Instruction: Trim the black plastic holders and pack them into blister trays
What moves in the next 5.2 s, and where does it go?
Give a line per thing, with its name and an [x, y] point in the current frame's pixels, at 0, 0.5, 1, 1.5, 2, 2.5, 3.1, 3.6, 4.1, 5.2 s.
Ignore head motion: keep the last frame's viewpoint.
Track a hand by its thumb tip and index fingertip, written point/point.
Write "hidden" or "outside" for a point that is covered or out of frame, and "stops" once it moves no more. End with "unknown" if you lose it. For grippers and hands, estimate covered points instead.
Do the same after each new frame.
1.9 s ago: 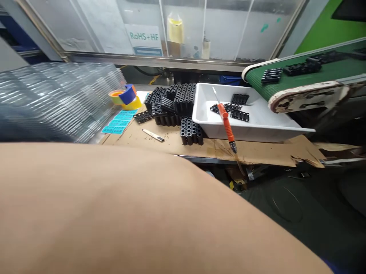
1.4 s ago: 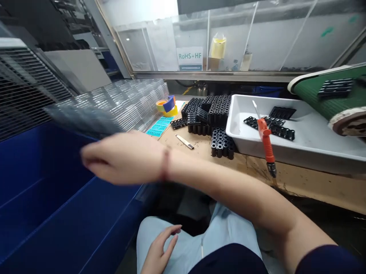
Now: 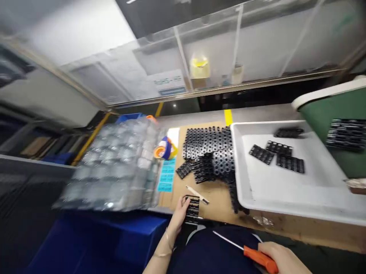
orange-handled screwdriver-like tool: [252, 253] [232, 241] [215, 230] [231, 220] outside outside stops
cream utility knife: [198, 195] [198, 195] [198, 195] [198, 195] [198, 195] [198, 195] [189, 194] [236, 189] outside outside
black plastic holder: [192, 208] [168, 221] [78, 201] [101, 192] [117, 190] [131, 188] stops
black plastic holder: [347, 135] [347, 135] [347, 135] [347, 135] [347, 135] [347, 135] [347, 135] [347, 135] outside [315, 240]
left hand: [191, 197]/[189, 195] [179, 200]/[182, 202] [105, 197]/[110, 189] [119, 198]/[122, 183] unknown

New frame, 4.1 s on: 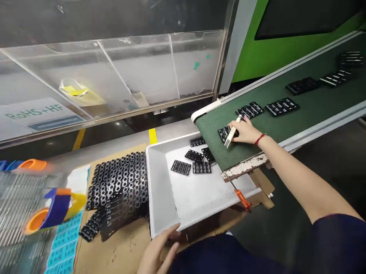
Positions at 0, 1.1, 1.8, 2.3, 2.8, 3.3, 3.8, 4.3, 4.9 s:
cream utility knife: [233, 132] [213, 268] outside [222, 238] [211, 224] [216, 228] [221, 235] [228, 233] [219, 235]
black plastic holder: [228, 134] outside [151, 264] [144, 268] [140, 273] [144, 272] [151, 273] [153, 271] [154, 273]
right hand: [227, 141]/[228, 132] [159, 263]/[183, 253] outside [197, 222]/[187, 223] [201, 218]/[184, 209] [199, 225]/[190, 216] [208, 226]/[191, 223] [204, 228]/[192, 222] [201, 230]/[189, 221]

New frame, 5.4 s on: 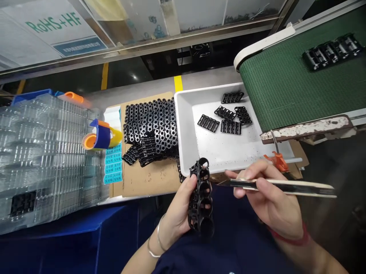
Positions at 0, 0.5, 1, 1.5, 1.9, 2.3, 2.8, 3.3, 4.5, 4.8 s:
cream utility knife: [279, 187] [275, 195] [276, 201] [271, 201] [272, 196] [272, 193] [266, 199] [267, 202] [253, 186] [261, 187]
black plastic holder: [201, 198] [208, 210] [209, 216] [210, 216] [208, 216] [208, 215] [207, 214] [207, 214] [204, 203] [202, 199]
left hand: [198, 174]/[204, 177] [204, 179]/[217, 186] [205, 183]/[217, 188] [207, 184]/[219, 188] [207, 183]/[218, 186] [206, 184]/[219, 186] [202, 183]/[213, 198] [203, 182]/[221, 195] [211, 196]/[213, 174] [219, 217]/[207, 177]
right hand: [257, 179]/[247, 178] [240, 187]/[241, 190] [241, 192]/[242, 196] [242, 195]/[243, 200] [242, 191]/[243, 197] [241, 192]/[242, 198] [235, 195]/[235, 199] [236, 197]/[236, 201] [224, 185]/[222, 187] [228, 180]/[227, 184]

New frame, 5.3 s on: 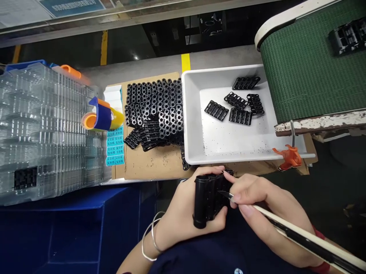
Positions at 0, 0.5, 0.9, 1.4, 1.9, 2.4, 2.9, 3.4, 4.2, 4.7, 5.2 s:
cream utility knife: [295, 234] [294, 236] [290, 245] [282, 205] [252, 173] [312, 184] outside outside hidden hidden outside
black plastic holder: [210, 199] [210, 200] [211, 203] [202, 190] [165, 177] [178, 155] hidden hidden [180, 158] stops
black plastic holder: [348, 37] [348, 37] [348, 37] [348, 37] [348, 37] [348, 37] hidden hidden [240, 228] [243, 225] [245, 226]
left hand: [223, 211]/[223, 171] [223, 210]/[223, 172] [222, 212]/[221, 174] [214, 198]/[205, 173] [172, 176]/[167, 170] [179, 151]/[177, 151] unknown
right hand: [240, 202]/[239, 209] [242, 205]/[240, 216] [241, 207]/[240, 221] [224, 191]/[229, 203] [230, 165]/[230, 169] [276, 158]/[266, 153] outside outside/[358, 73] unknown

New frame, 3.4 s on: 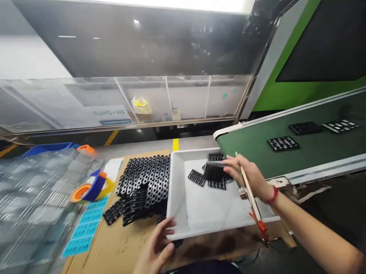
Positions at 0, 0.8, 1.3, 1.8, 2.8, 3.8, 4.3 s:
cream utility knife: [249, 190] [229, 234] [229, 243] [231, 245] [227, 240] [231, 256] [228, 252]
black plastic holder: [215, 171] [179, 249] [179, 246] [183, 252] [179, 232] [184, 242] [183, 241]
left hand: [169, 245]/[173, 223] outside/[193, 232] outside/[199, 237] outside/[197, 237] [164, 234]/[190, 222] [170, 242]/[196, 239] [173, 242]/[189, 242]
right hand: [229, 167]/[229, 173] [234, 226]/[202, 224] [206, 235]/[210, 238] [208, 236]/[212, 243] [209, 228]/[209, 230] [206, 238]/[208, 241] [208, 237]/[209, 237]

